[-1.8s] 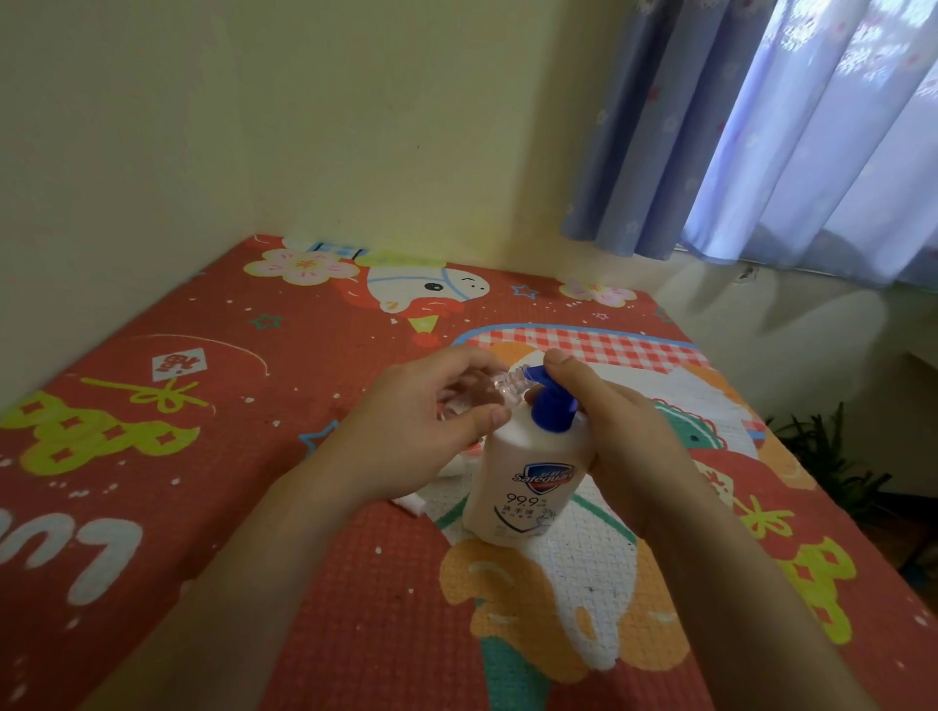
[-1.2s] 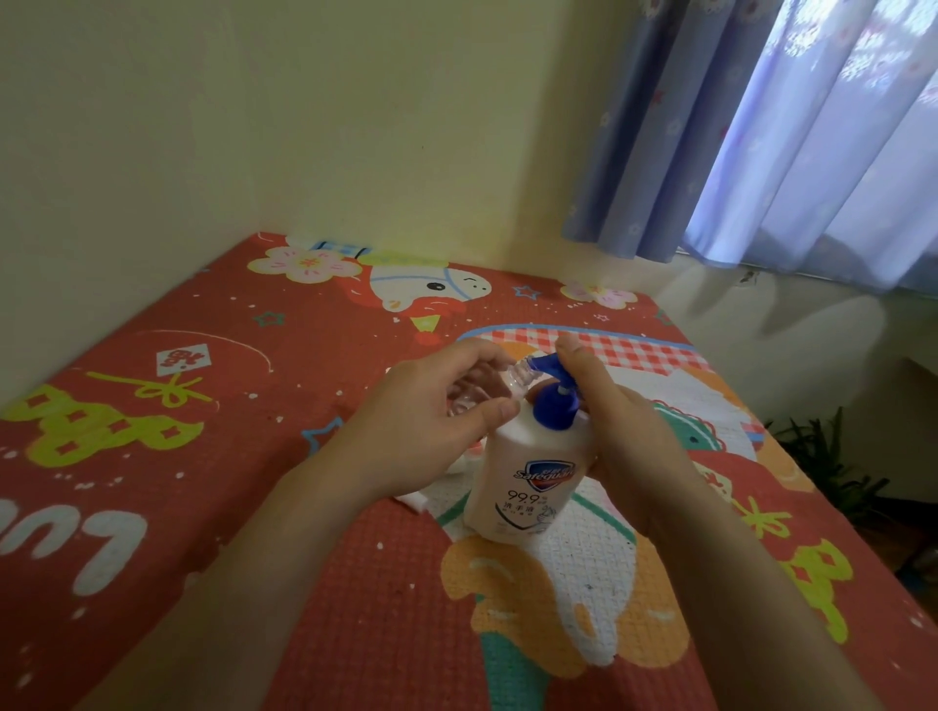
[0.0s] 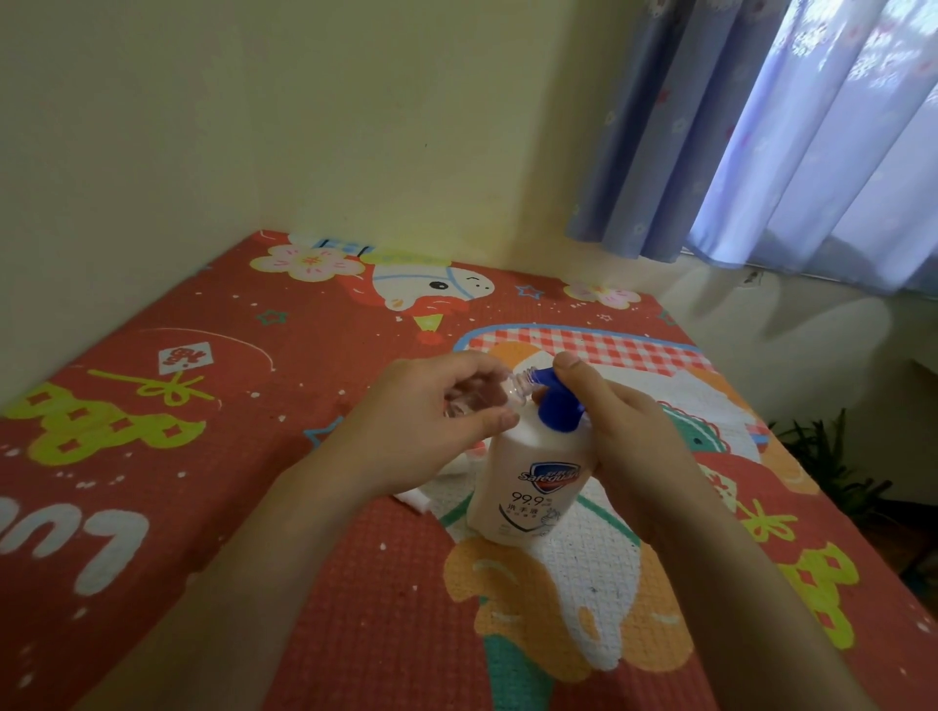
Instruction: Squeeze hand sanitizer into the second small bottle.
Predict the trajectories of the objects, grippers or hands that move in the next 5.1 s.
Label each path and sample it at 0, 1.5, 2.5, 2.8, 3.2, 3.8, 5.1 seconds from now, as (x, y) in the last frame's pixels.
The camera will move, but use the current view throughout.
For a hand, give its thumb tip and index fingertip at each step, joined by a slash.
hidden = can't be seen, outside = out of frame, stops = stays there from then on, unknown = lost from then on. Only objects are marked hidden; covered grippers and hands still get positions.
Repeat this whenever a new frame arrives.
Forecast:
right hand: (556, 357)/(529, 399) (553, 362)/(532, 387) (567, 346)/(528, 385) (557, 360)/(529, 387) (558, 355)/(522, 386) (571, 344)/(524, 377) (579, 341)/(522, 378)

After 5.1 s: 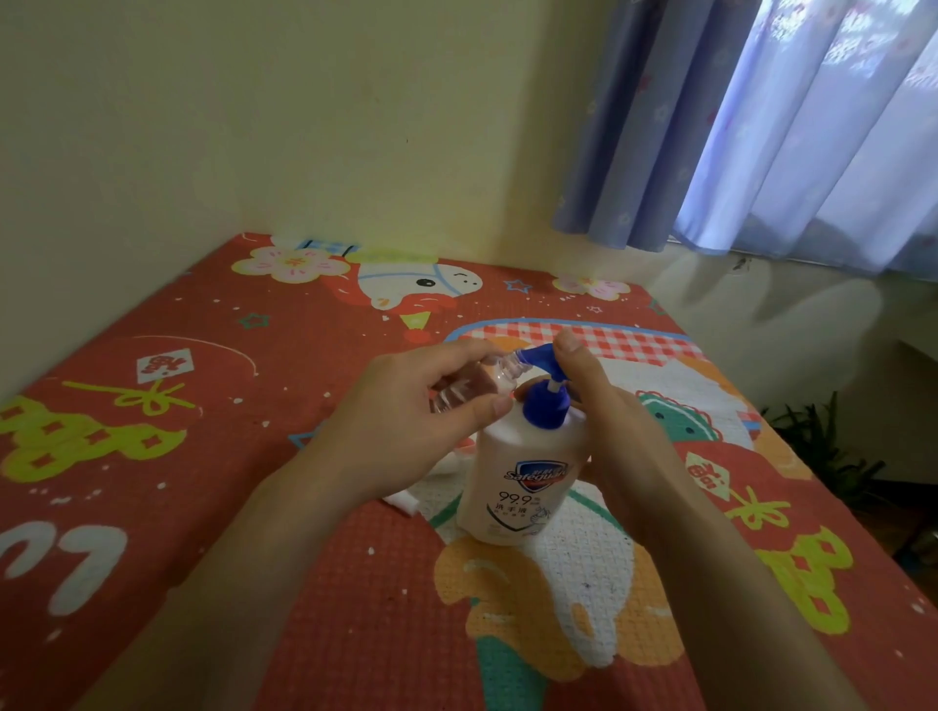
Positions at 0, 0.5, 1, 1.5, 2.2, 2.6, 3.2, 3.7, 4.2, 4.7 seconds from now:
right hand: (559, 333)/(504, 373) (540, 354)/(508, 385) (549, 361)/(508, 391) (563, 335)/(506, 371) (538, 361)/(511, 386) (557, 352)/(508, 394) (556, 343)/(511, 370) (540, 362)/(512, 374) (548, 351)/(502, 380) (558, 338)/(515, 372)

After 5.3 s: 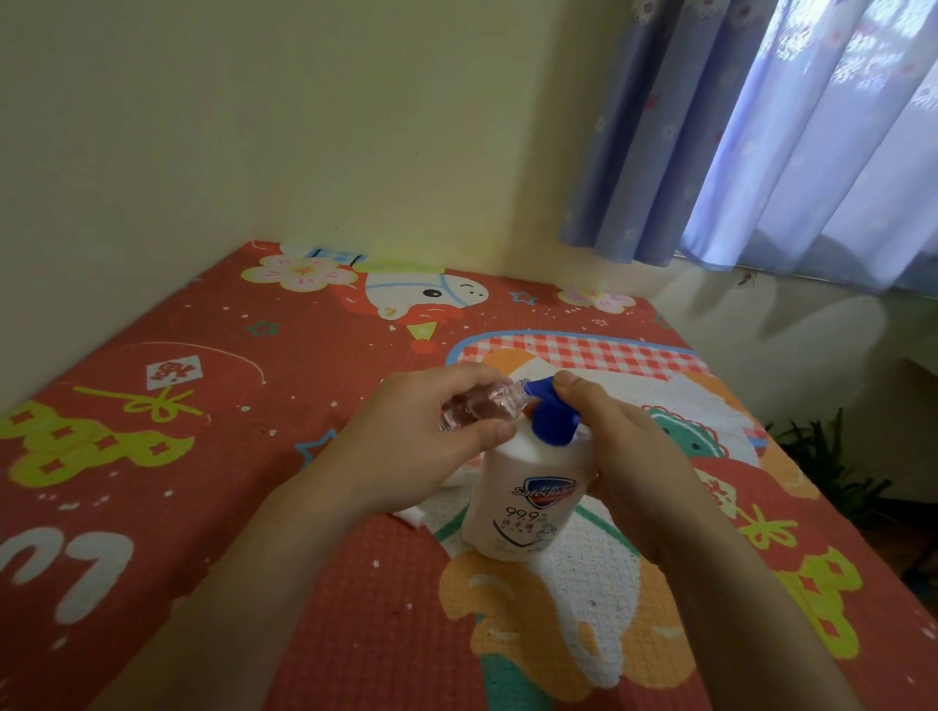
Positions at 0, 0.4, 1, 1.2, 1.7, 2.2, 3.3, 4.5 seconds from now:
left hand: (511, 422)/(516, 376) (513, 417)/(528, 378) (523, 412)/(537, 378) (521, 413)/(537, 379) (510, 420)/(520, 374) (523, 412)/(540, 381) (510, 421)/(522, 375) (520, 417)/(530, 378)
right hand: (552, 372)/(518, 395) (567, 368)/(516, 398) (577, 355)/(527, 406) (572, 359)/(525, 402) (562, 369)/(528, 404) (574, 352)/(526, 402) (560, 374)/(531, 414) (560, 357)/(518, 390)

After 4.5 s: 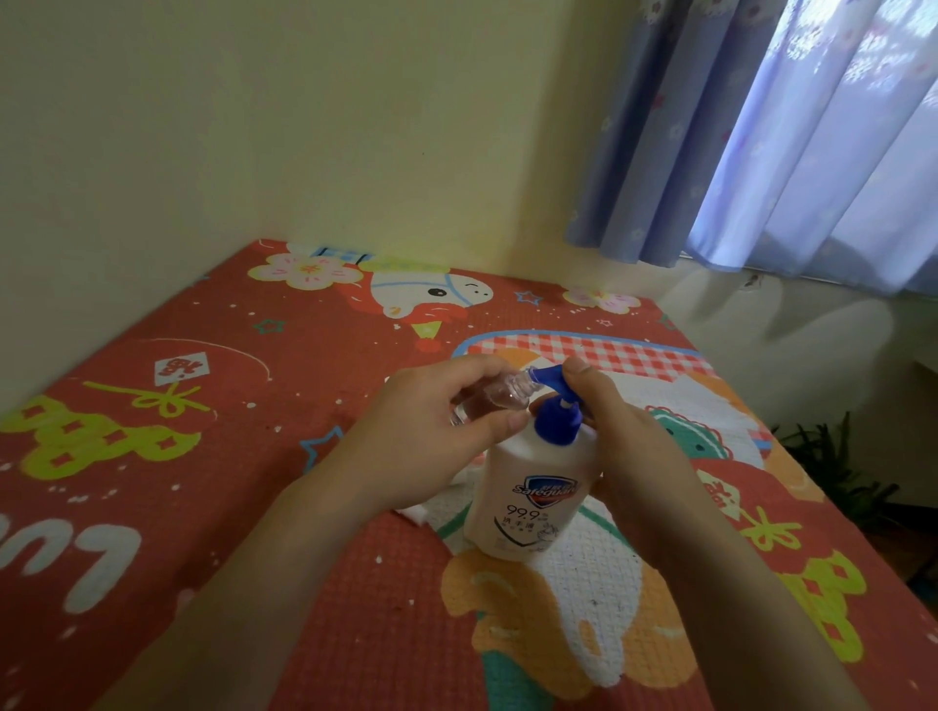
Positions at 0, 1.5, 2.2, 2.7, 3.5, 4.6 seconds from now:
right hand: (564, 356)/(521, 389) (563, 358)/(522, 391) (561, 370)/(534, 404) (574, 348)/(524, 394) (563, 368)/(533, 408) (566, 353)/(520, 389)

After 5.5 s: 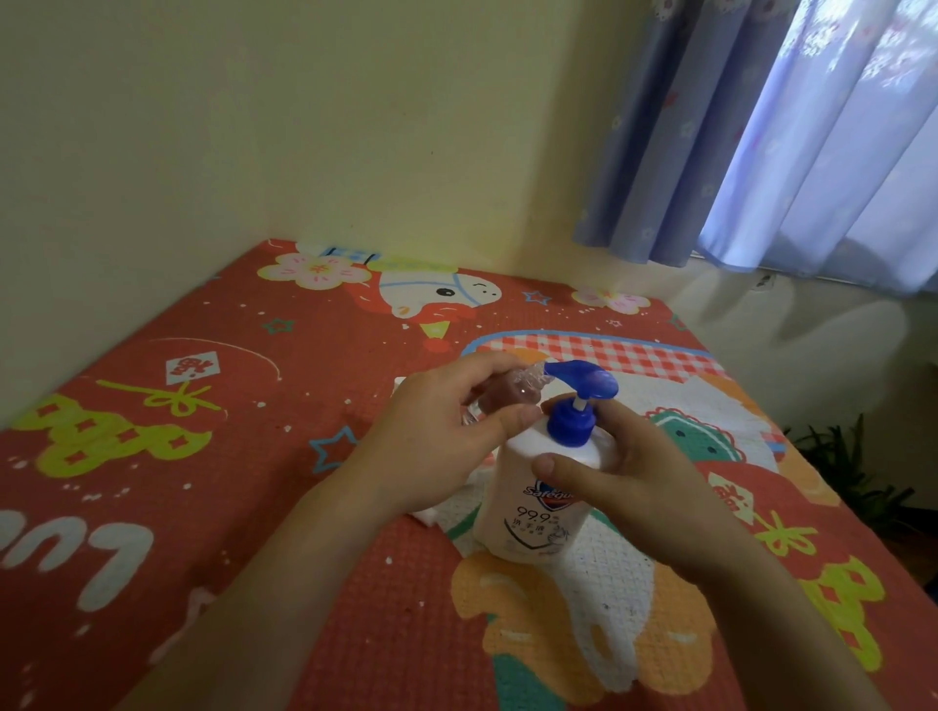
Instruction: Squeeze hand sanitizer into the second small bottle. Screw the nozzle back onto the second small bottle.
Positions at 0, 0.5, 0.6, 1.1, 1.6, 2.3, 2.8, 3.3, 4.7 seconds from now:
white sanitizer bottle with blue pump: (545, 482) (561, 462) (567, 456) (578, 443) (568, 445) stops
small clear plastic bottle: (504, 394) (500, 388) (500, 385) (476, 368) (425, 379) (352, 422) (331, 425) (342, 440) (356, 458)
white spray nozzle with tube: (425, 516) (425, 516) (425, 516) (425, 516) (425, 516) (412, 507) (438, 451) (424, 373) (361, 408)
left hand: (534, 408)/(539, 367) (525, 392)/(523, 361) (524, 389)/(520, 356) (501, 370)/(494, 345) (455, 383)/(448, 363) (387, 432)/(372, 406) (359, 434)/(351, 408) (374, 441)/(367, 407) (386, 452)/(386, 409)
right hand: (541, 455)/(535, 406) (562, 435)/(563, 383) (572, 428)/(571, 374) (579, 413)/(579, 366) (544, 440)/(558, 419) (399, 497)/(413, 472) (431, 449)/(433, 439) (433, 371)/(431, 382) (364, 402)/(417, 420)

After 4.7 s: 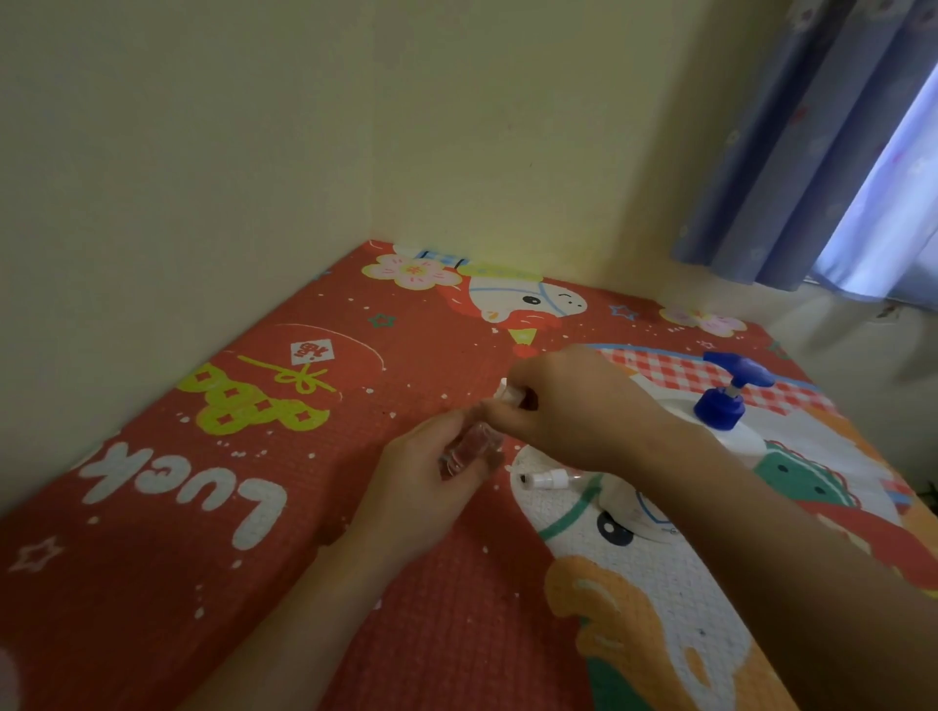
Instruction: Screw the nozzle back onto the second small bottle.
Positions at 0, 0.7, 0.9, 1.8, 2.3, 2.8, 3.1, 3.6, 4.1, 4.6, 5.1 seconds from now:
small clear plastic bottle: (467, 449) (470, 444) (468, 445) (468, 446) (471, 445) (475, 455) (474, 456) (483, 463) (480, 458) (477, 457) (481, 440)
white spray nozzle with tube: (507, 402) (503, 409) (503, 408) (502, 407) (504, 399) (514, 407) (512, 415) (519, 418) (514, 421) (511, 415) (512, 396)
left hand: (495, 446)/(497, 406) (499, 448)/(495, 416) (497, 447)/(497, 418) (499, 446)/(495, 425) (497, 443)/(497, 412) (504, 453)/(505, 418) (505, 455)/(506, 430) (509, 464)/(506, 441) (506, 462)/(505, 426) (508, 450)/(504, 419) (499, 443)/(478, 384)
right hand: (483, 397)/(535, 419) (490, 375)/(496, 377) (502, 403)/(486, 392) (492, 416)/(494, 408) (461, 381)/(501, 381) (482, 399)/(528, 419) (480, 424)/(481, 380) (479, 403)/(531, 424) (503, 429)/(499, 429) (497, 417)/(504, 422) (490, 412)/(501, 414)

